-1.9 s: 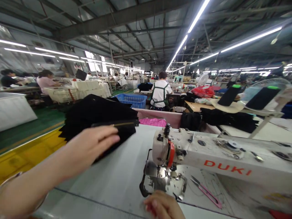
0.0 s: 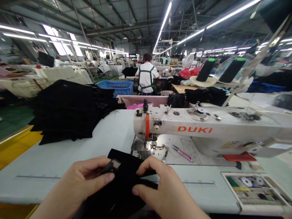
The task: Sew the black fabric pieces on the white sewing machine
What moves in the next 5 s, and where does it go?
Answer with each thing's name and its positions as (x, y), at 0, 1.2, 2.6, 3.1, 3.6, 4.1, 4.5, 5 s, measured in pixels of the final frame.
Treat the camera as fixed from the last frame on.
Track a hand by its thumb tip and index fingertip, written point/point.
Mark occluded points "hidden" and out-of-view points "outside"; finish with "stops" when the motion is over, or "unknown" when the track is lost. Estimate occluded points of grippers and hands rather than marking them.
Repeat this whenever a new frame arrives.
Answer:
black fabric panel with zipper: (120, 186) (97, 192) (116, 159) (116, 156) (118, 160) (119, 158) (120, 159) (121, 151)
right hand: (135, 188)/(136, 179) (121, 196)/(105, 197) (146, 163)/(141, 158) (147, 165)/(141, 159) (152, 151)/(153, 150) (146, 188)/(147, 187) (146, 186)/(146, 192) (145, 179)/(143, 181)

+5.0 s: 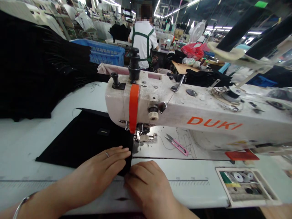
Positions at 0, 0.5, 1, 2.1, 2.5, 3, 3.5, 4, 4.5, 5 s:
black fabric panel with zipper: (94, 141) (94, 139) (95, 135) (96, 127) (95, 126) (95, 117) (94, 110) (82, 119) (94, 183) (90, 179)
left hand: (113, 167)/(128, 164) (113, 174)/(128, 174) (117, 169)/(128, 170) (122, 154)/(130, 156) (122, 154)/(131, 157) (125, 140)/(130, 144) (129, 133)/(130, 130) (122, 130)/(129, 132) (119, 146)/(130, 143) (125, 141)/(130, 138)
right hand: (127, 181)/(124, 181) (129, 182)/(126, 183) (129, 178)/(125, 172) (134, 165)/(129, 162) (136, 166)/(129, 161) (133, 160)/(131, 146) (134, 151)/(133, 144) (144, 143)/(142, 144) (137, 150)/(131, 148) (137, 155)/(129, 151)

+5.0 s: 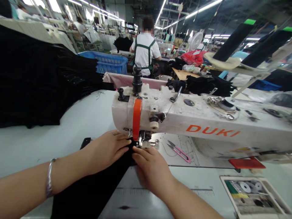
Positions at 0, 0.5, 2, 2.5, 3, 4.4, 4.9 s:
black fabric panel with zipper: (94, 186) (105, 182) (97, 184) (97, 186) (97, 187) (99, 180) (104, 160)
left hand: (127, 148)/(133, 144) (83, 167)/(79, 149) unknown
right hand: (139, 162)/(131, 158) (138, 161)/(132, 159) outside outside outside outside (129, 204)/(126, 214)

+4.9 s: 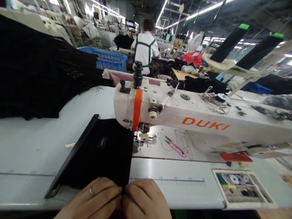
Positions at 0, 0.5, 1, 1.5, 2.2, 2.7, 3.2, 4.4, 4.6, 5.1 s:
black fabric panel with zipper: (103, 152) (105, 136) (106, 122) (106, 113) (103, 114) (102, 177) (93, 171) (95, 139) (94, 130) (103, 114)
right hand: (127, 193)/(123, 201) (129, 177)/(125, 173) (134, 158)/(131, 150) (137, 149)/(133, 142) (146, 144)/(143, 144) (144, 143)/(141, 145) (135, 155)/(132, 152) (132, 161)/(129, 156) (134, 155)/(132, 146) (142, 141)/(141, 143)

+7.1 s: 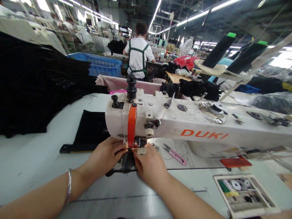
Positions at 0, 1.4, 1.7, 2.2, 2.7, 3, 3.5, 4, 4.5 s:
black fabric panel with zipper: hidden outside outside outside (51, 176) outside hidden hidden hidden
right hand: (137, 155)/(133, 157) (137, 167)/(128, 168) (137, 166)/(128, 169) (136, 166)/(127, 169) (122, 178)/(122, 174) (112, 210)/(115, 185) outside unknown

